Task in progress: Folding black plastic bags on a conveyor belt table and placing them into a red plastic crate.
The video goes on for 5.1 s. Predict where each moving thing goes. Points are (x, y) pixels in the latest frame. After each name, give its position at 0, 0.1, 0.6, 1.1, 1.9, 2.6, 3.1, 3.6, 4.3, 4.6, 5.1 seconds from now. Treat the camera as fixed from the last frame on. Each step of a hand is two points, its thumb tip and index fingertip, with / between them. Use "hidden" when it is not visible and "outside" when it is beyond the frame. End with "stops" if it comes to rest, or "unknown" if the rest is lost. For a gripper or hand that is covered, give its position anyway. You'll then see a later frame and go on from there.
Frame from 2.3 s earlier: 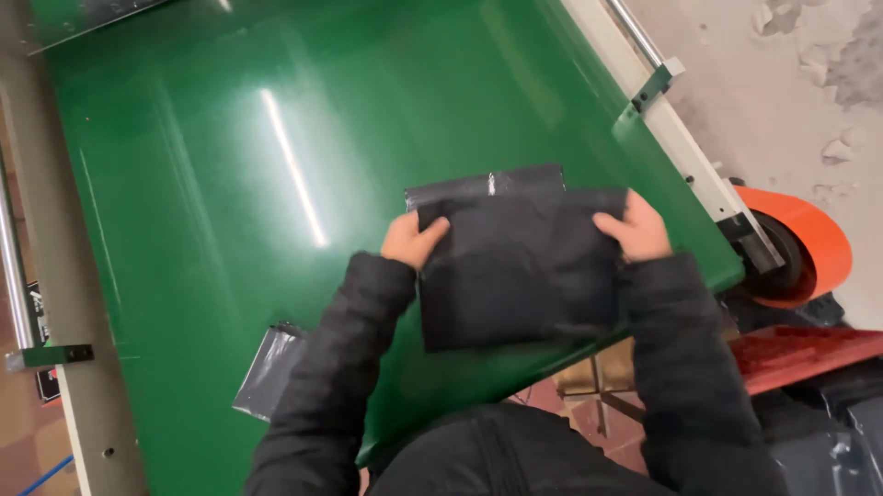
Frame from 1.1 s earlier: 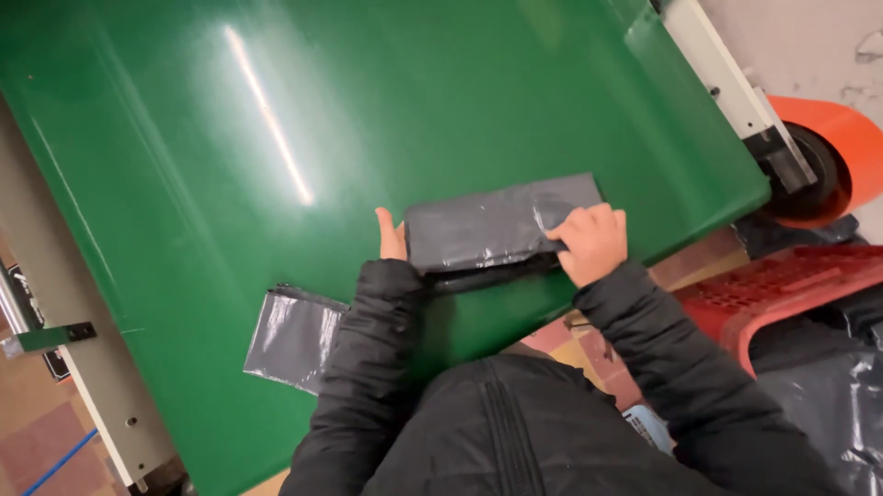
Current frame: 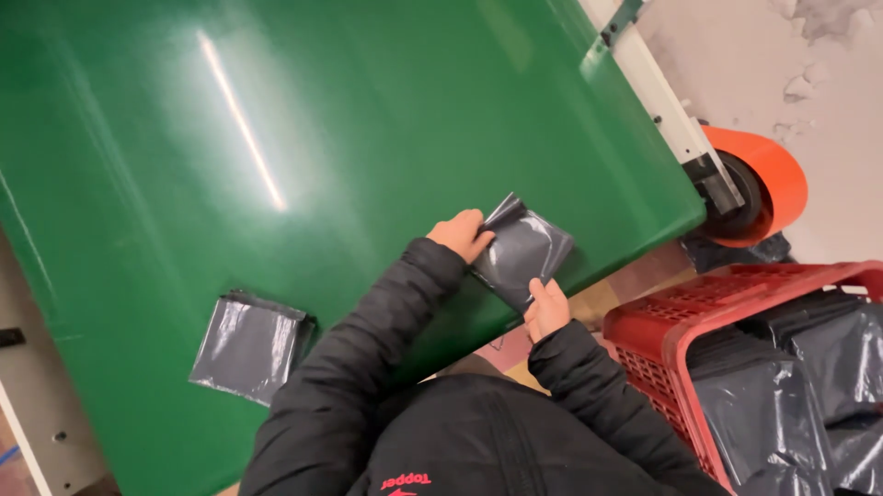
black plastic bag: (524, 252) (527, 250) (342, 323) (298, 349) (629, 484) outside outside hidden hidden hidden hidden
black plastic bag: (250, 347) (250, 347) (250, 347) (286, 371) (645, 490) hidden hidden hidden hidden hidden hidden
black plastic bag: hidden hidden hidden hidden hidden hidden hidden (160, 156) (160, 156) (238, 451) (254, 426)
left hand: (493, 236)/(477, 231) (497, 228)/(479, 219) (285, 324)/(269, 314) (272, 329)/(238, 319) (622, 458)/(658, 455) outside outside (454, 478)/(445, 479) outside outside (104, 447)/(119, 433)
right hand: (535, 282)/(530, 273) (540, 283)/(542, 291) (379, 327)/(384, 292) (322, 357)/(346, 329) (616, 457)/(641, 433) outside outside (538, 472)/(546, 442) outside outside (272, 405)/(270, 389)

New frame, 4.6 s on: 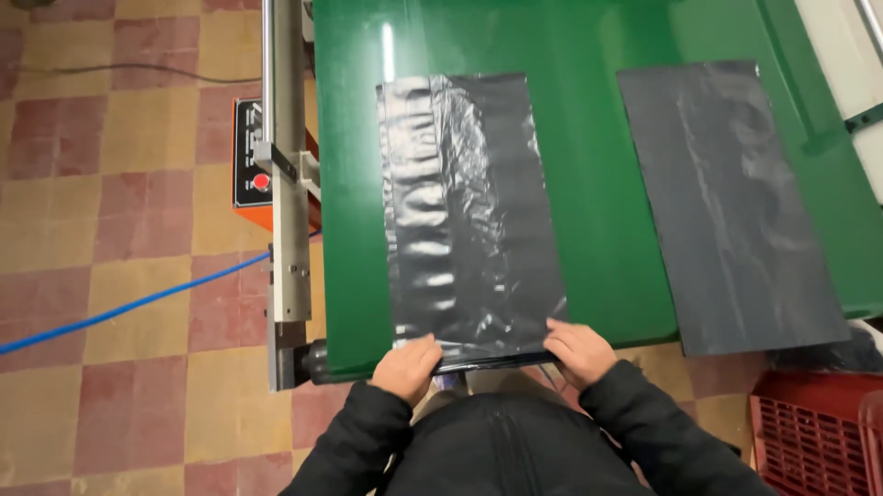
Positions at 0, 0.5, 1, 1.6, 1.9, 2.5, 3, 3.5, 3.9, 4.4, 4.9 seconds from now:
black plastic bag: (469, 220) (445, 252) (438, 258) (422, 240) (433, 255) (462, 304) (489, 342) (518, 287) (528, 286) stops
black plastic bag: (728, 207) (728, 207) (728, 207) (728, 207) (728, 207) (728, 207) (728, 207) (728, 207) (701, 231) (665, 252) (646, 252)
left hand: (432, 366)/(437, 351) (365, 215)/(370, 214) (364, 221)/(351, 223) (336, 218)/(386, 211) (343, 243)/(359, 242) (456, 348)/(429, 294) (467, 377)/(456, 365) (480, 264)/(461, 271) (674, 377)/(709, 332) (743, 309)/(748, 299) (611, 173)/(596, 177)
right hand: (554, 355)/(548, 340) (503, 190)/(502, 181) (461, 191)/(460, 167) (449, 191)/(452, 184) (479, 271)/(473, 265) (471, 305)/(489, 256) (483, 404)/(466, 389) (552, 306)/(537, 303) (742, 371)/(732, 367) (859, 348)/(865, 312) (751, 174)/(768, 160)

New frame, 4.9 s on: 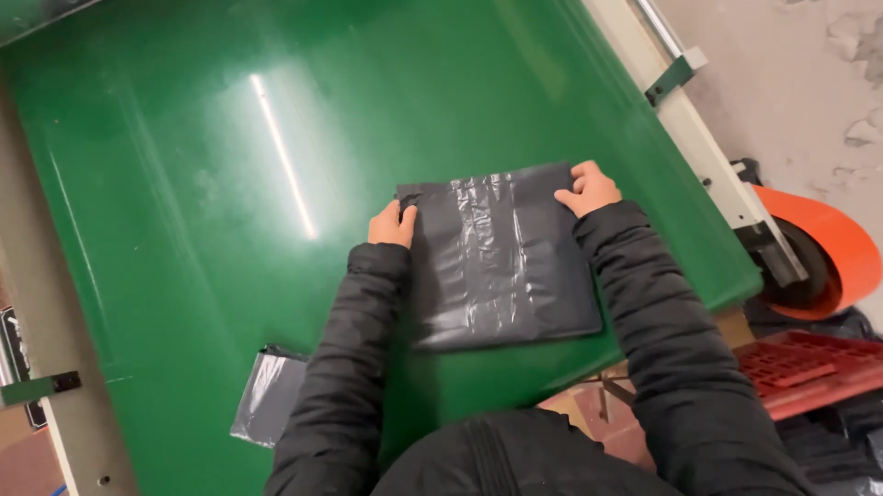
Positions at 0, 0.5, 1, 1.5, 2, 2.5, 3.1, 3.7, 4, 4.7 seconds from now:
black plastic bag: (273, 397) (273, 397) (273, 397) (273, 397) (273, 397) (273, 397) (290, 376) (282, 379) (449, 493) hidden
black plastic bag: (502, 258) (488, 246) (499, 257) (517, 256) (539, 284) (572, 297) (327, 334) (298, 366) (439, 458) outside
left hand: (414, 206)/(402, 209) (536, 288)/(537, 249) (408, 244)/(433, 245) (466, 317)/(467, 312) (510, 276)/(501, 272) (533, 309)/(518, 297) (272, 340)/(244, 334) (283, 348)/(255, 334) (439, 461)/(447, 440) outside
right hand: (559, 195)/(575, 178) (543, 166)/(543, 157) (579, 295)/(573, 289) (530, 326)/(517, 305) (555, 330)/(554, 305) (570, 338)/(585, 321) (326, 366)/(342, 341) (307, 392)/(322, 344) (458, 487)/(485, 442) outside

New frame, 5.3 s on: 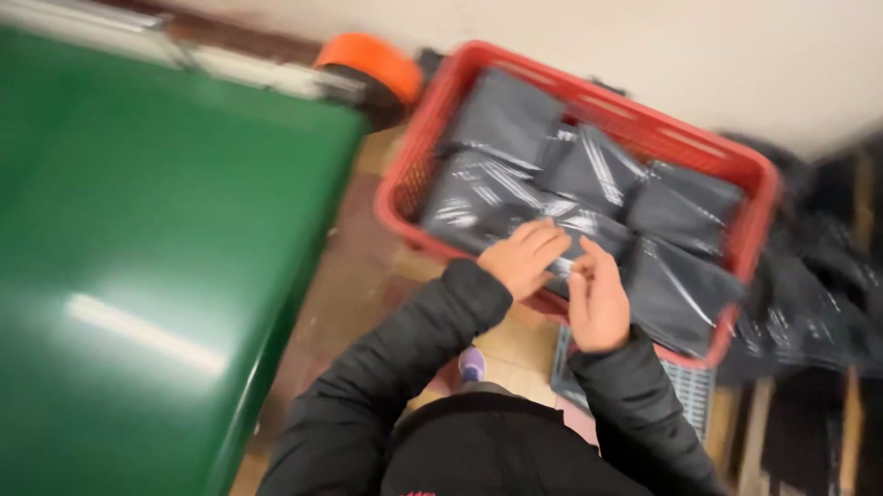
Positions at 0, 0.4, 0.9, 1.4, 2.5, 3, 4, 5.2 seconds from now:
left hand: (541, 278)/(562, 238) (304, 432)/(298, 448) outside outside outside outside outside outside
right hand: (576, 275)/(586, 242) (338, 403)/(312, 375) outside outside outside outside/(19, 493) outside (219, 450)/(215, 451)

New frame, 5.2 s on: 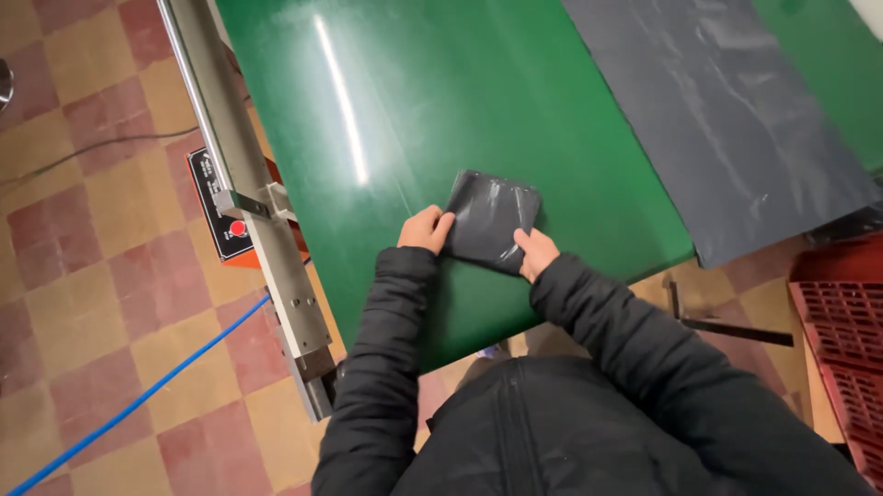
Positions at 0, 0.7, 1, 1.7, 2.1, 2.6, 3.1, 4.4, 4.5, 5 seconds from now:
black plastic bag: (490, 222) (470, 184) (470, 184) (470, 184) (470, 184) (470, 184) (470, 184) (470, 184) (470, 184) (542, 207)
black plastic bag: (717, 103) (729, 104) (704, 112) (612, 109) (627, 94) (662, 82) (678, 78) (626, 148) (505, 181) (549, 178)
left hand: (451, 216)/(445, 220) (702, 251)/(729, 202) (725, 223)/(744, 203) (540, 97)/(526, 108) (621, 102)/(610, 82) (530, 118)/(569, 112) (611, 153)/(609, 148) (593, 144)/(575, 139) (480, 167)/(460, 166) (525, 178)/(504, 173)
right hand: (516, 228)/(504, 225) (771, 231)/(746, 227) (780, 253)/(802, 228) (658, 66)/(676, 34) (636, 49)/(638, 22) (726, 89)/(718, 77) (679, 138)/(670, 109) (625, 164)/(626, 142) (536, 198)/(533, 178) (568, 195)/(566, 177)

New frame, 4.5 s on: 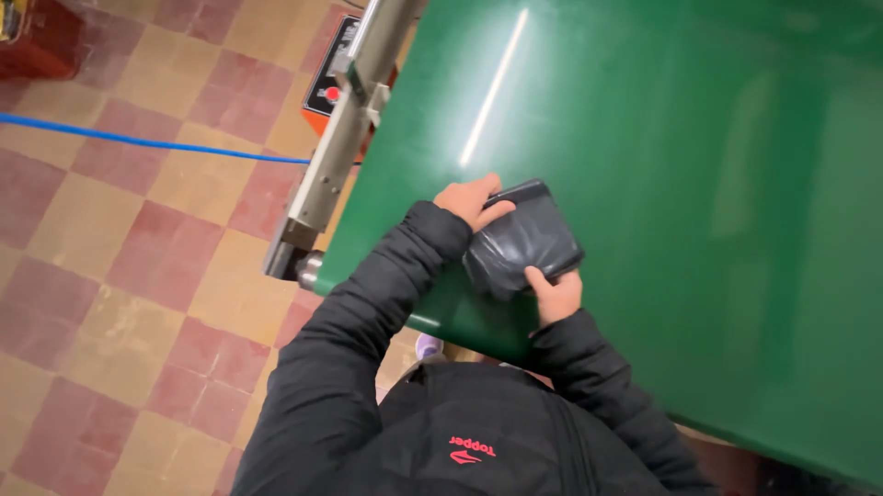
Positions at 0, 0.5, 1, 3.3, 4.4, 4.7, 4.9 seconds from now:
black plastic bag: (488, 270) (547, 279) hidden hidden hidden hidden hidden
black plastic bag: (527, 237) (557, 264) hidden hidden hidden hidden hidden
black plastic bag: hidden hidden hidden (390, 75) (393, 114) (390, 131) (383, 118)
left hand: (518, 209)/(500, 195) (544, 247)/(529, 230) (576, 283)/(587, 264) (395, 231)/(411, 189) (298, 86)/(329, 135) (310, 140)/(300, 142) (296, 132)/(283, 134)
right hand: (540, 271)/(550, 253) (564, 288)/(573, 273) unknown

